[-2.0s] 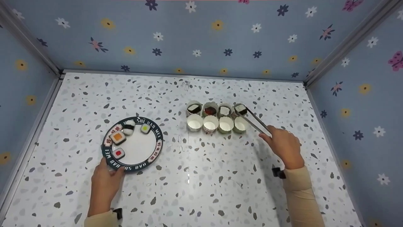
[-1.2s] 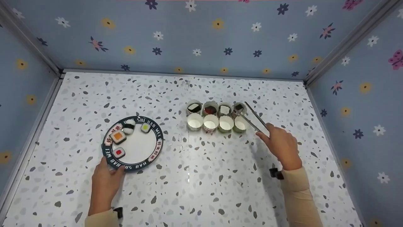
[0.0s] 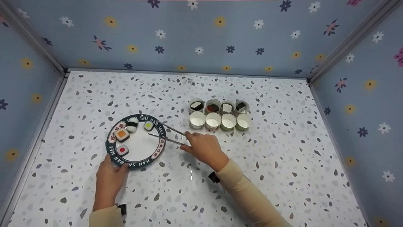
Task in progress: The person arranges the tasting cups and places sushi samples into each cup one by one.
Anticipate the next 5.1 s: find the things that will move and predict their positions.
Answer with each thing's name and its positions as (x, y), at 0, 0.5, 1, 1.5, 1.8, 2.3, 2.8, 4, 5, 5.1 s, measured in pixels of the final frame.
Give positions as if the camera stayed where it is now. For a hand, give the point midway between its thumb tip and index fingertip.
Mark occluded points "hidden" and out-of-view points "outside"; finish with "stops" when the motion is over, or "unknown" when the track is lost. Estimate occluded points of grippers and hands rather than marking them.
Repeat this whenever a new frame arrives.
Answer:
metal tongs: (171, 134) (166, 134) (169, 132) (187, 129) (202, 128) (215, 128) (214, 127) (201, 129) (161, 133) (158, 132)
sushi roll with green center: (149, 126) (148, 126) (151, 124) (169, 120) (184, 117) (198, 117) (197, 117) (197, 123) stops
right hand: (179, 139) (174, 138) (177, 137) (196, 136) (208, 134) (220, 135) (219, 135) (207, 136) (169, 137) (167, 136)

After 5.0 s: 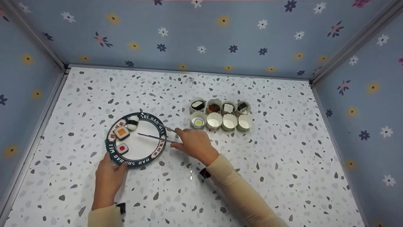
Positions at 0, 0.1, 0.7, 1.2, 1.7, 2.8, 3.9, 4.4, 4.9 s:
metal tongs: (161, 132) (158, 131) (151, 129) (152, 128) (175, 128) (233, 131) (233, 131) (219, 132) (184, 138)
white nigiri with black seaweed band: (132, 123) (132, 123) (132, 123) (135, 121) (155, 118) (215, 117) (213, 122) stops
right hand: (170, 136) (167, 136) (161, 132) (163, 133) (182, 132) (236, 136) (235, 137) (224, 138) (192, 142)

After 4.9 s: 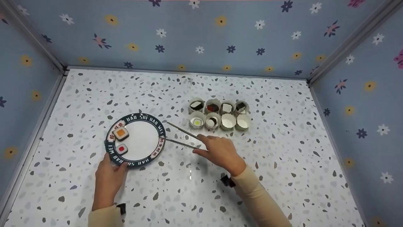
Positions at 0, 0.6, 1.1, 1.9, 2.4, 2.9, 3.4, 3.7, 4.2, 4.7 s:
metal tongs: (183, 137) (150, 136) (140, 139) (147, 138) (173, 140) (213, 132) (243, 129) stops
sushi roll with orange center: (122, 134) (122, 134) (122, 134) (129, 132) (153, 132) (194, 121) (226, 117) (228, 118) (228, 119) (227, 122)
right hand: (191, 142) (161, 140) (151, 144) (158, 144) (183, 145) (222, 141) (250, 140) stops

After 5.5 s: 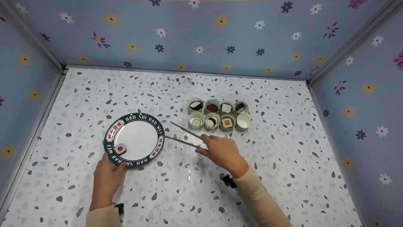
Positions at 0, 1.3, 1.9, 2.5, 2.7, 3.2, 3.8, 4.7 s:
metal tongs: (186, 136) (138, 154) (148, 152) (187, 141) (201, 138) (240, 134) (257, 133) (257, 132)
sushi roll with red center: (120, 149) (120, 149) (129, 146) (168, 132) (182, 129) (224, 120) (243, 120) (242, 125)
right hand: (196, 143) (152, 159) (159, 156) (195, 148) (209, 147) (246, 145) (261, 144) (260, 142)

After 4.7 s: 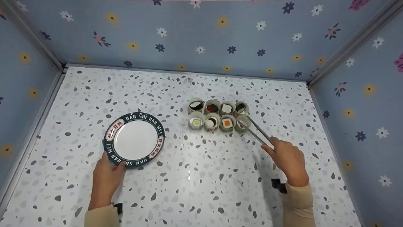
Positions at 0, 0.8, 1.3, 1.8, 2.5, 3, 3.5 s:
metal tongs: (257, 132) (240, 134) (215, 138) (187, 144) (165, 147) stops
right hand: (260, 142) (242, 144) (222, 145) (197, 147) (175, 149) stops

